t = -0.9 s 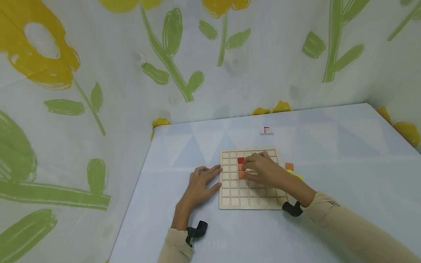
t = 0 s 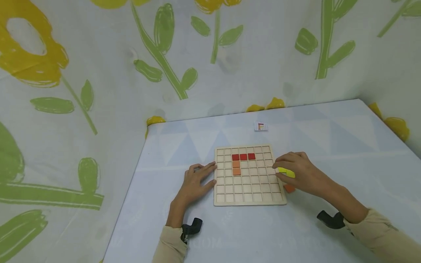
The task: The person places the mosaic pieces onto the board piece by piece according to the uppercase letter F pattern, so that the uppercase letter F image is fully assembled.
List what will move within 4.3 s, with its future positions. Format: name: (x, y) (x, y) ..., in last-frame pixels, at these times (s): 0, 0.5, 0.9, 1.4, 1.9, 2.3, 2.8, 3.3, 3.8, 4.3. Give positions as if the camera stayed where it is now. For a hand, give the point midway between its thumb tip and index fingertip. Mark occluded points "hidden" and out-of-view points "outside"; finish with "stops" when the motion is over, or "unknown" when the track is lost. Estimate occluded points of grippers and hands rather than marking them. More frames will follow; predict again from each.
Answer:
orange square tile: (289, 188) (289, 188) (289, 188) (288, 187) (283, 181) (274, 177) (266, 174) (258, 174) (249, 174) (241, 177)
right hand: (275, 174) (285, 181) (287, 189) (287, 190) (283, 185) (274, 181) (265, 179) (257, 178) (248, 178) (239, 182)

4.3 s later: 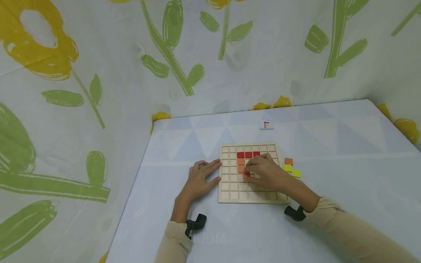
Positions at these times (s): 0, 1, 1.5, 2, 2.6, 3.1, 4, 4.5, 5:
orange square tile: (289, 161) (289, 161) (289, 161) (289, 161) (289, 161) (289, 162) (284, 162) (274, 170) (264, 175)
right hand: (244, 180) (241, 181) (251, 174) (270, 166) (290, 163) (290, 164) (285, 166) (275, 173) (265, 179)

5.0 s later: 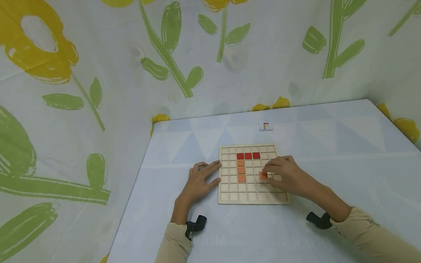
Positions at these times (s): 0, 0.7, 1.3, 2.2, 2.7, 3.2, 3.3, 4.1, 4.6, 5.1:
orange square tile: (263, 175) (254, 179) (247, 183) (243, 187) stops
right hand: (264, 180) (255, 184) (247, 187) (243, 189) (242, 190) (248, 187) (251, 185) (276, 173) (286, 169) (288, 169)

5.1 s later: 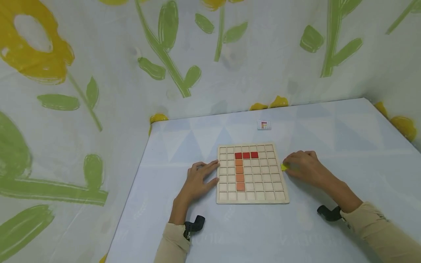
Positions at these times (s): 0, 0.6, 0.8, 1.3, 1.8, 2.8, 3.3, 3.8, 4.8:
yellow square tile: (284, 167) (278, 166) (273, 166) (261, 166) (253, 167) (247, 170) stops
right hand: (286, 168) (279, 168) (273, 168) (261, 169) (253, 170) (248, 172) (248, 173) (255, 170) (286, 172)

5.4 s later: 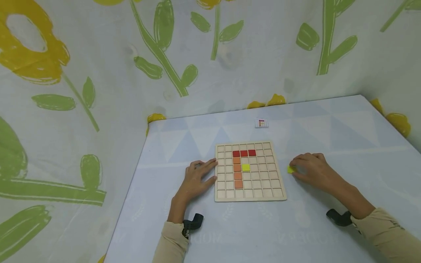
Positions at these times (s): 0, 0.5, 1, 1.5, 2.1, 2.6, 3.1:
yellow square tile: (291, 169) (288, 168) (280, 165) (271, 165) (262, 166) (256, 166) (253, 167)
right hand: (292, 172) (289, 171) (281, 168) (272, 167) (261, 167) (255, 169) (254, 170)

